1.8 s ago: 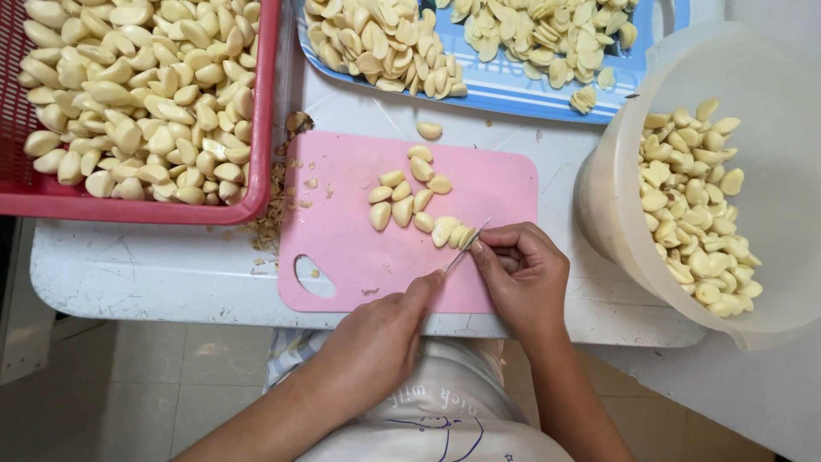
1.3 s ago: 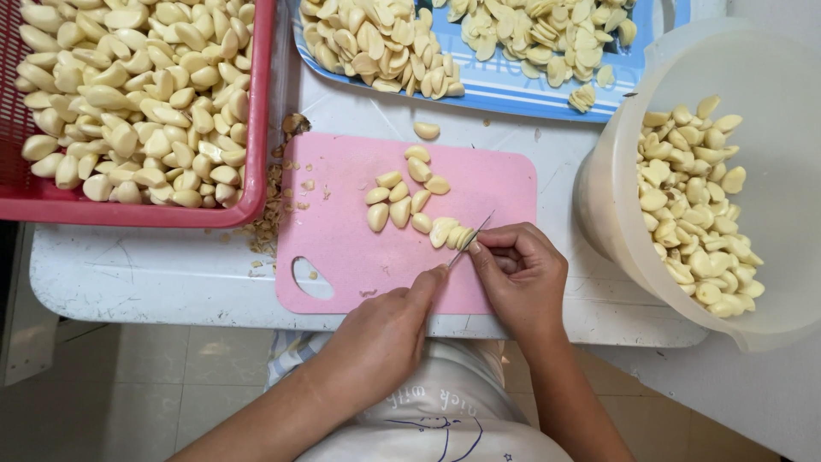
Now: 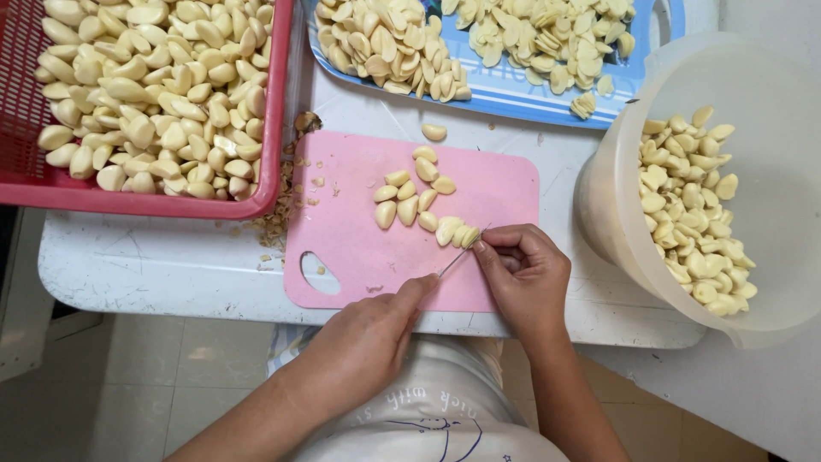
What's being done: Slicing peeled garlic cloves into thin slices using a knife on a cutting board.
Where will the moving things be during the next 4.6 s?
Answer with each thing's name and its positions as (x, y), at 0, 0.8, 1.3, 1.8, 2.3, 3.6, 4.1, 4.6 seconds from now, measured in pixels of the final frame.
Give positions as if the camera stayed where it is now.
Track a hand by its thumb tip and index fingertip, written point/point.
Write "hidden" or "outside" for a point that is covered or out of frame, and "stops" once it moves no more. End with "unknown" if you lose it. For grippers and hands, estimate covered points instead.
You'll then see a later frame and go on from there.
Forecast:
small paring knife: (454, 262) (463, 251) (468, 248) (467, 249) (460, 257) (444, 265) (449, 258) (457, 252)
peeled garlic clove: (435, 131) (435, 131) (435, 131) (435, 131) (435, 131) (429, 131) (491, 205) (475, 236)
left hand: (416, 318)/(433, 284) (428, 310)/(442, 278) (425, 313)/(448, 272) (420, 319)/(445, 275) (402, 326)/(439, 272) stops
right hand: (479, 244)/(485, 240) (479, 243)/(484, 241) (480, 243)/(483, 242) (481, 243)/(485, 243) (481, 243)/(481, 234) (429, 135)/(430, 123) (492, 220)/(491, 190) (474, 250)/(482, 229)

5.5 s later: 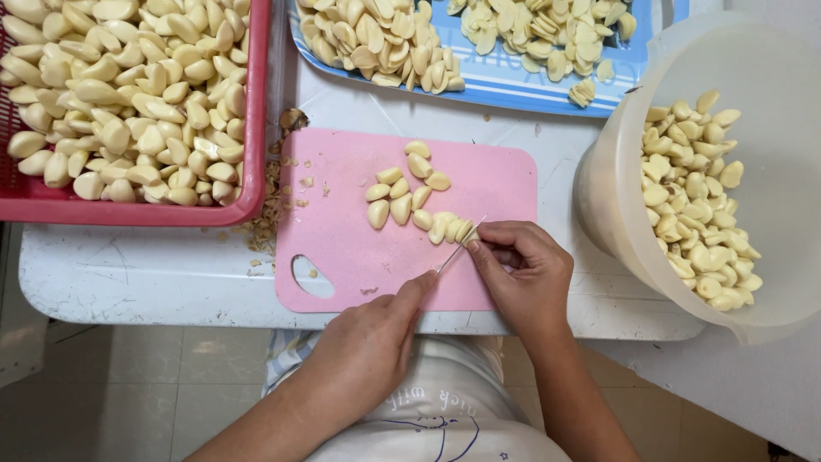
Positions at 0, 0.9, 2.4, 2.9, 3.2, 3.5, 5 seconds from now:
left hand: (417, 322)/(431, 278) (411, 328)/(431, 275) (422, 302)/(433, 273) (396, 320)/(433, 263) (407, 319)/(435, 265) stops

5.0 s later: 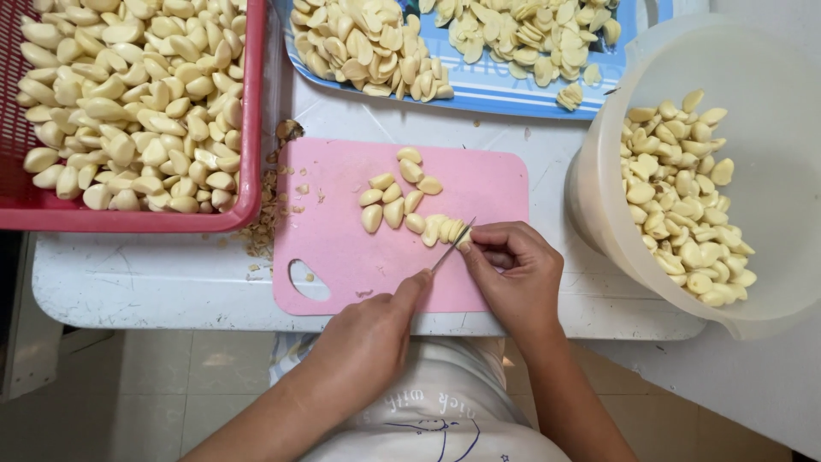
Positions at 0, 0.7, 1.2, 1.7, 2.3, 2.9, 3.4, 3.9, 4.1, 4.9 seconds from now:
small paring knife: (448, 252) (456, 246) (449, 259) (454, 253) (468, 229) (448, 260) (448, 262) (451, 254) (456, 247) (443, 260)
left hand: (404, 319)/(422, 280) (404, 323)/(433, 265) (400, 332)/(427, 278) (406, 325)/(429, 279) (416, 307)/(445, 251) (400, 334)/(425, 282) (394, 336)/(423, 280) (406, 325)/(428, 281) (411, 319)/(431, 277) (400, 326)/(414, 293)

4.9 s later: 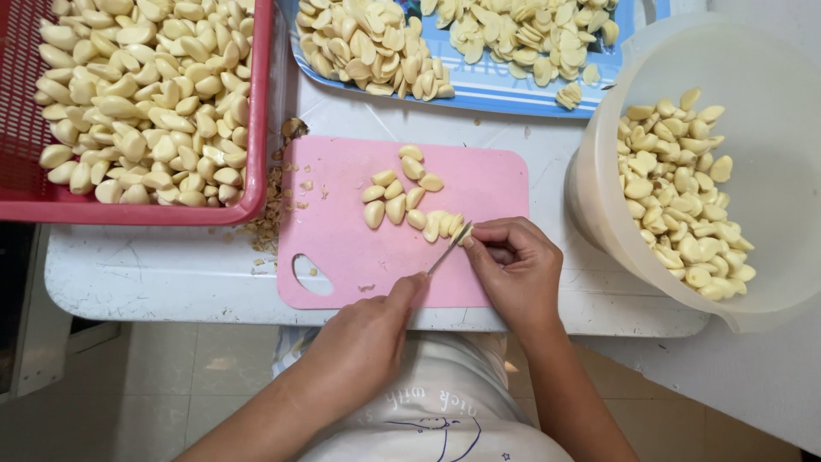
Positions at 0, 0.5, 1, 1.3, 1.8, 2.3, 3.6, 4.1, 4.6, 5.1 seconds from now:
small paring knife: (444, 255) (444, 262) (449, 258) (455, 248) (463, 237) (445, 263) (467, 232) (445, 259) (446, 264) (451, 257)
left hand: (402, 321)/(416, 289) (398, 334)/(421, 283) (402, 328)/(426, 284) (410, 317)/(433, 276) (408, 315)/(441, 258) (403, 332)/(422, 289) (413, 311)/(444, 256) (398, 329)/(418, 289) (397, 338)/(422, 287) (405, 328)/(429, 282)

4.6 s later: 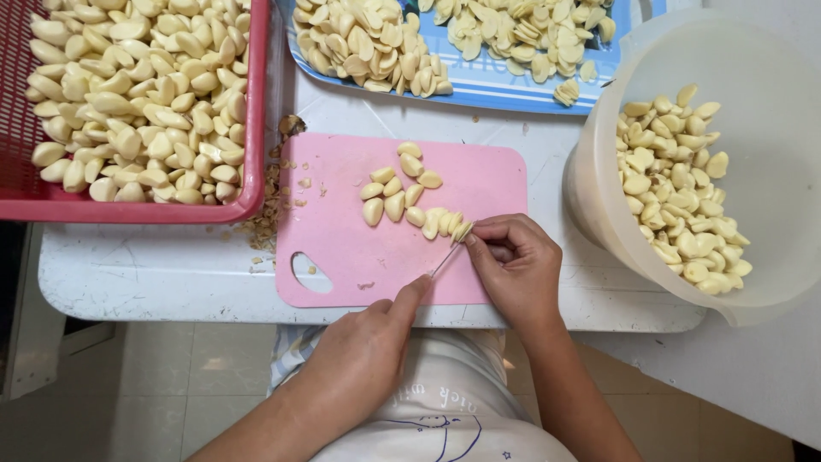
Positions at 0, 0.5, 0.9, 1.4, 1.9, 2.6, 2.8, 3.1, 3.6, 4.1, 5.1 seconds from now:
small paring knife: (445, 261) (450, 254) (461, 238) (465, 231) (446, 258) (452, 253) (457, 247) (460, 243) (471, 224) (440, 255) (427, 261)
left hand: (396, 336)/(422, 284) (404, 325)/(428, 279) (414, 315)/(439, 265) (406, 313)/(442, 253) (391, 338)/(422, 281) (409, 323)/(430, 280) (412, 322)/(433, 278) (413, 319)/(437, 269) (424, 298)/(448, 247) (411, 299)/(423, 275) (400, 298)/(418, 272)
right hand: (470, 236)/(473, 236) (472, 236)/(473, 237) (471, 235)/(473, 236) (471, 236)/(474, 234) (473, 239)/(473, 237) (475, 237)/(473, 237) (474, 237)/(473, 237) (474, 236)/(475, 235) (473, 235)/(474, 234) (463, 240)/(467, 230) (423, 150)/(417, 136)

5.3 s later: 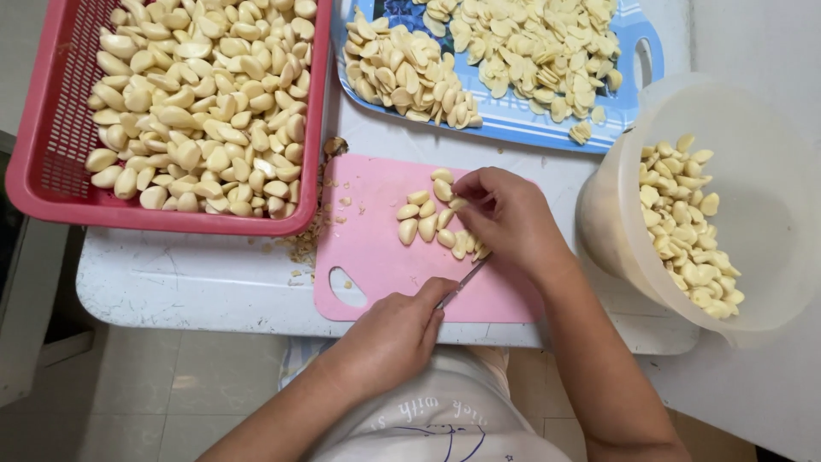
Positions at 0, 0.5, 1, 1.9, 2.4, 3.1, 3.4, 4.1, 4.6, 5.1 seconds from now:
small paring knife: (459, 284) (469, 275) (474, 276) (482, 264) (478, 273) (477, 274) (475, 274) (484, 268) (479, 271) (483, 264)
peeled garlic clove: (459, 204) (507, 246) (493, 257) stops
left hand: (438, 313)/(454, 292) (441, 318)/(452, 289) (450, 318)/(458, 288) (451, 321)/(461, 286) (442, 338)/(454, 295) (438, 337)/(454, 297) (436, 339)/(452, 299) (444, 335)/(460, 291) stops
right hand: (465, 211)/(455, 197) (506, 259)/(510, 237) (501, 264)/(506, 252) (495, 262)/(502, 253) stops

